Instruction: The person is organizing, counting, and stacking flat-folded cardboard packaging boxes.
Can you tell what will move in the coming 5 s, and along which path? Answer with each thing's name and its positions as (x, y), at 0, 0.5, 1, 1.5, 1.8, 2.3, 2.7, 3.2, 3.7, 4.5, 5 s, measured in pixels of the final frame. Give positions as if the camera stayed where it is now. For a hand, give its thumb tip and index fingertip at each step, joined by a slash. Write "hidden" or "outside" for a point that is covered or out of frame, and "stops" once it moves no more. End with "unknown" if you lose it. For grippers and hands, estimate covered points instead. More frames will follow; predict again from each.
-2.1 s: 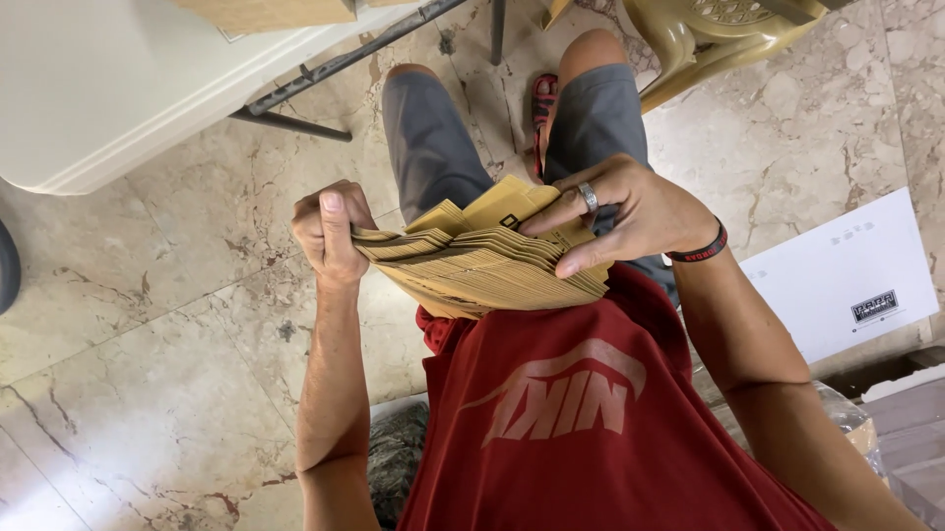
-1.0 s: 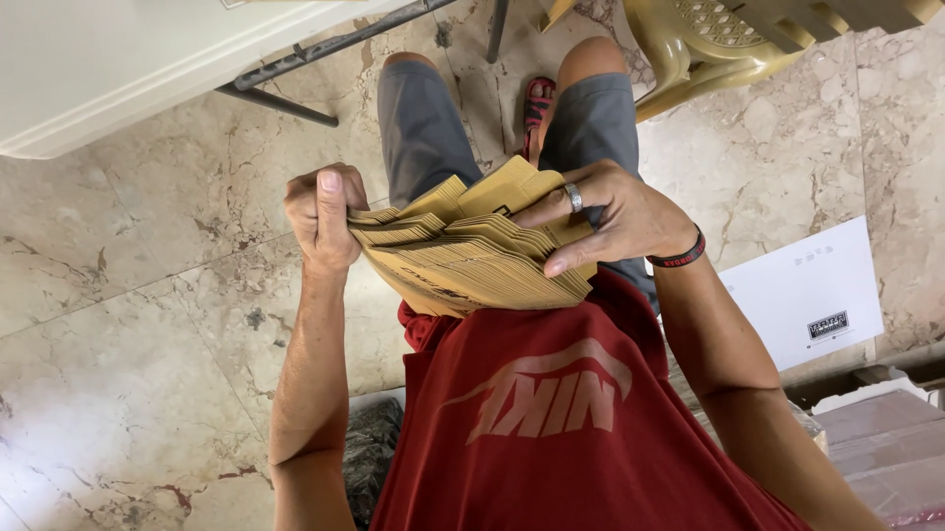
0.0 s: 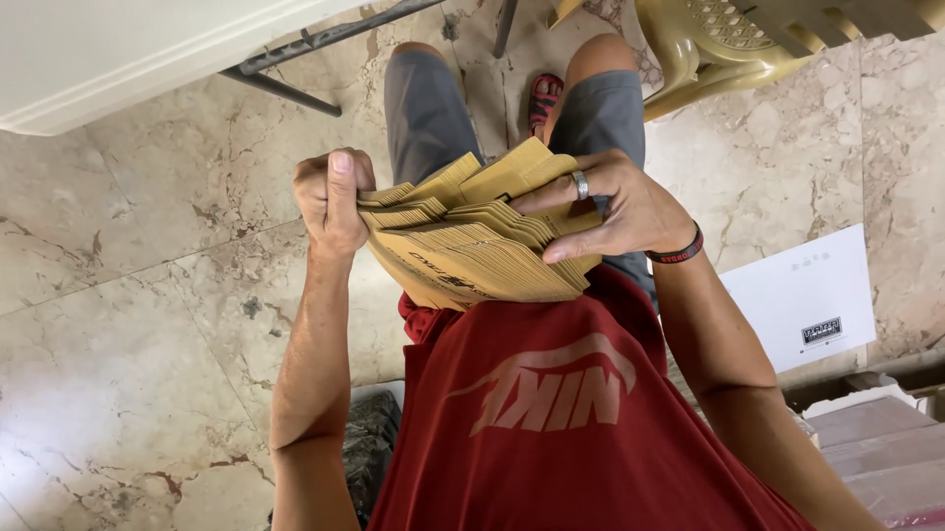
bundle of flat brown printed cardboard boxes: (475, 233) (471, 234) (475, 233) (472, 233) (469, 230) (470, 229) (467, 235) (464, 229) (449, 224) (435, 226) (441, 234)
left hand: (338, 157)/(369, 210) (337, 156)/(367, 209) (337, 162)/(368, 212) (342, 160)/(353, 212) (342, 164)/(350, 216) (344, 165)/(349, 216) (347, 163)/(355, 212) (345, 167)/(352, 216) (342, 161)/(352, 211) (338, 153)/(349, 204) (340, 154)/(357, 204)
right hand: (540, 262)/(516, 211) (531, 281)/(504, 204) (525, 262)/(507, 203) (522, 275)/(491, 195) (517, 269)/(491, 193) (520, 259)/(494, 196) (521, 260)/(478, 198) (510, 268)/(479, 196) (506, 197)/(468, 192) (487, 248)/(462, 184) (493, 236)/(459, 197)

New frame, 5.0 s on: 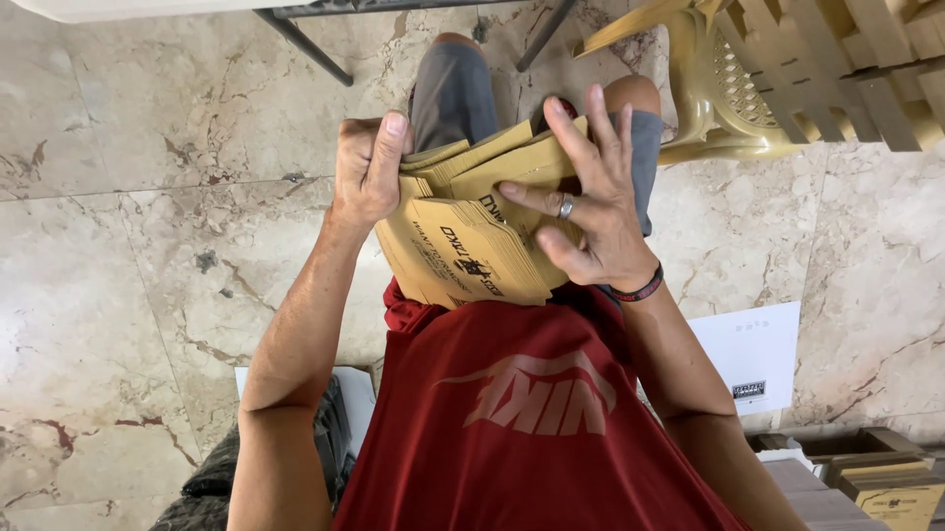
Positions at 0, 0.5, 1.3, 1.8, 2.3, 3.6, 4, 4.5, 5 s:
bundle of flat brown printed cardboard boxes: (475, 221) (479, 223) (480, 219) (477, 224) (479, 219) (481, 223) (497, 224) (492, 209) (515, 212)
left hand: (396, 117)/(392, 172) (396, 125)/(383, 177) (397, 129)/(383, 179) (397, 126)/(389, 180) (401, 130)/(389, 180) (403, 119)/(396, 170) (399, 113)/(414, 161) (524, 87)/(485, 96) (458, 176)/(435, 156)
right hand: (528, 235)/(501, 189) (512, 259)/(505, 193) (516, 257)/(504, 195) (515, 217)/(493, 197) (503, 264)/(496, 204) (518, 229)/(484, 207) (508, 236)/(521, 173) (547, 193)/(620, 122) (589, 184)/(585, 184)

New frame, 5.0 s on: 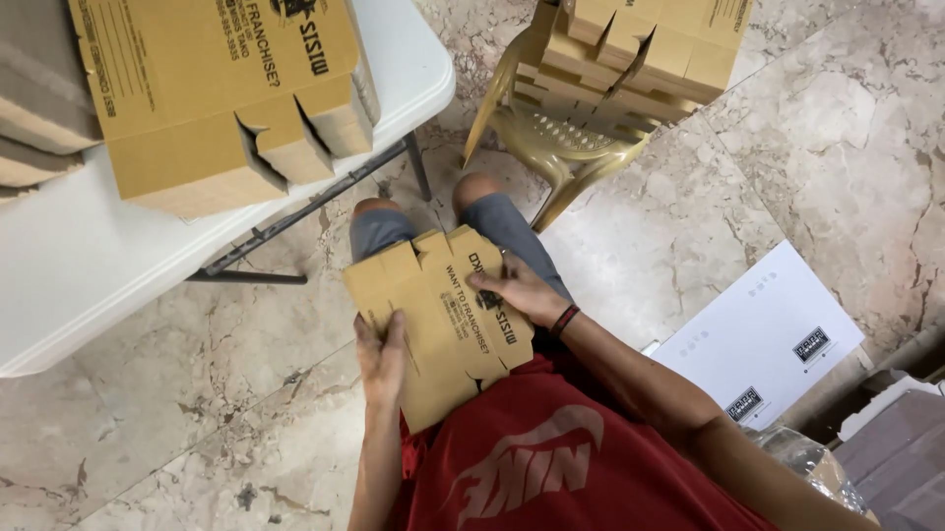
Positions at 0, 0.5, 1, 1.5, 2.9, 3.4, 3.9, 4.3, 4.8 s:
bundle of flat brown printed cardboard boxes: (440, 322) (400, 342) outside outside outside outside outside outside outside
left hand: (384, 318)/(367, 312) (368, 368)/(340, 343) outside outside outside outside outside outside outside
right hand: (469, 273)/(474, 273) (442, 306)/(454, 303) (28, 256)/outside outside unknown

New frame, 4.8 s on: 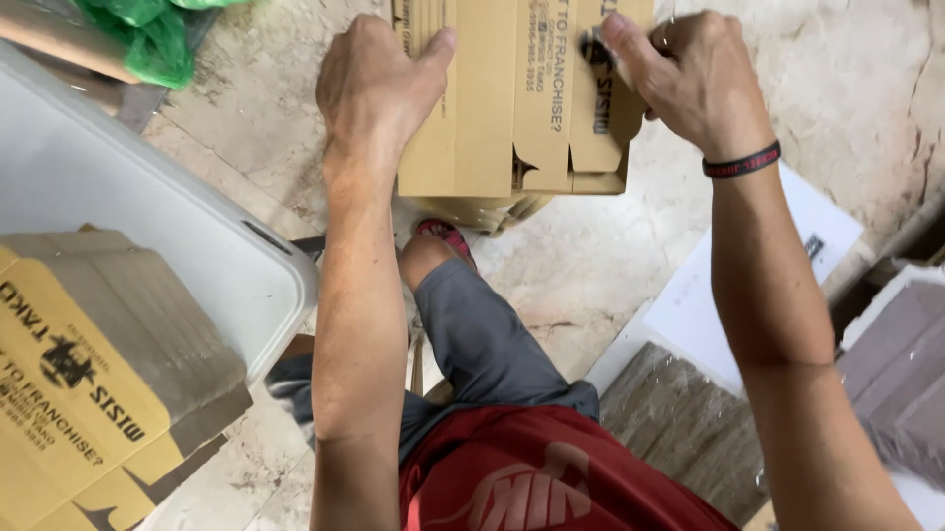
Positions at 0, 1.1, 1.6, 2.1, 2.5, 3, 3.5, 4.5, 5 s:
bundle of flat brown printed cardboard boxes: (517, 81) (454, 196) stops
bundle of flat brown printed cardboard boxes: (66, 398) (32, 392) outside outside outside outside (385, 488) outside outside
left hand: (450, 29)/(407, 74) (41, 462)/(16, 466) (26, 451)/(5, 465) (15, 464)/outside outside outside (353, 486)/(345, 461) outside/(252, 519) (255, 517)/(278, 507)
right hand: (605, 18)/(678, 90) (95, 317)/(155, 265) (53, 357)/(88, 327) outside/(27, 354) outside (306, 528)/(379, 513) (360, 435)/(337, 393) outside/(340, 486) outside/(338, 504)

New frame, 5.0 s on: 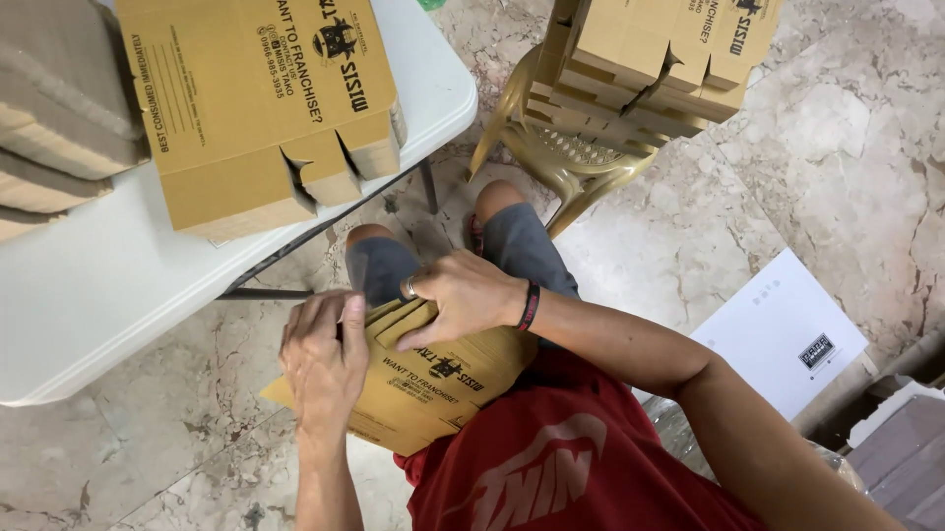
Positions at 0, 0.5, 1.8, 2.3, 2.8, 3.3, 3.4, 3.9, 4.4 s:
bundle of flat brown printed cardboard boxes: (421, 372) (439, 363) (452, 373) (452, 366) (441, 358) (441, 356) (438, 360) stops
left hand: (356, 293)/(360, 314) (364, 300)/(375, 347) (319, 354)/(344, 394) (312, 351)/(336, 385) stops
right hand: (397, 353)/(432, 312) (418, 354)/(447, 307) (518, 371)/(489, 363) (506, 346)/(482, 339) (506, 369)/(473, 336) (503, 355)/(469, 327) (490, 335)/(460, 315) (501, 374)/(464, 338) (494, 344)/(467, 343)

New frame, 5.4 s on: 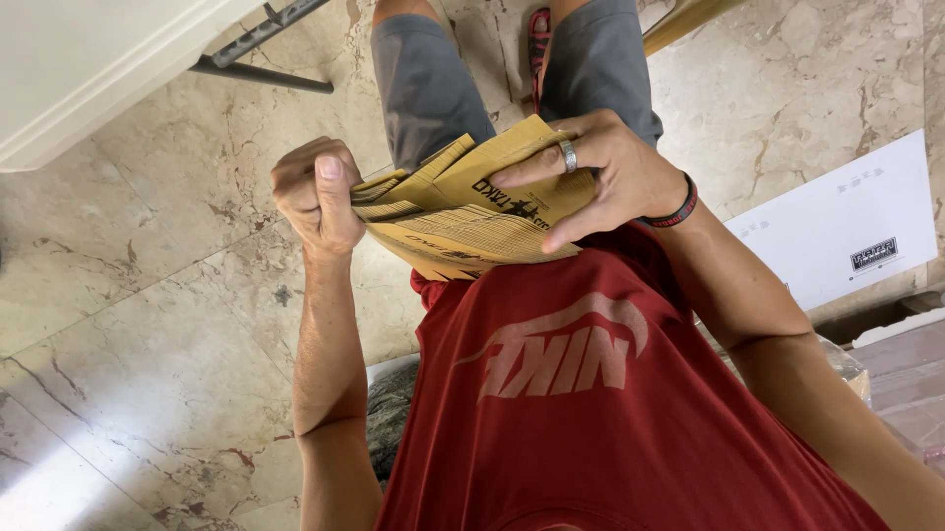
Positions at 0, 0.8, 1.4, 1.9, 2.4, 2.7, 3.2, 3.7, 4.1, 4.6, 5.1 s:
bundle of flat brown printed cardboard boxes: (472, 207) (463, 202) (445, 186) (444, 193) stops
left hand: (326, 159)/(352, 205) (332, 149)/(349, 199) (330, 128)/(331, 187) (324, 142)/(330, 196) (326, 143)/(336, 197) (329, 144)/(331, 199) (329, 140)/(333, 198) (328, 143)/(331, 198) (329, 142)/(332, 197) stops
right hand: (541, 253)/(499, 183) (516, 160)/(482, 162) (507, 199)/(475, 134) (492, 174)/(474, 141) (494, 233)/(457, 154) (497, 219)/(460, 154) (488, 198)/(450, 163) (485, 222)/(452, 162) (485, 211)/(456, 159) (475, 244)/(439, 164) (478, 213)/(449, 164)

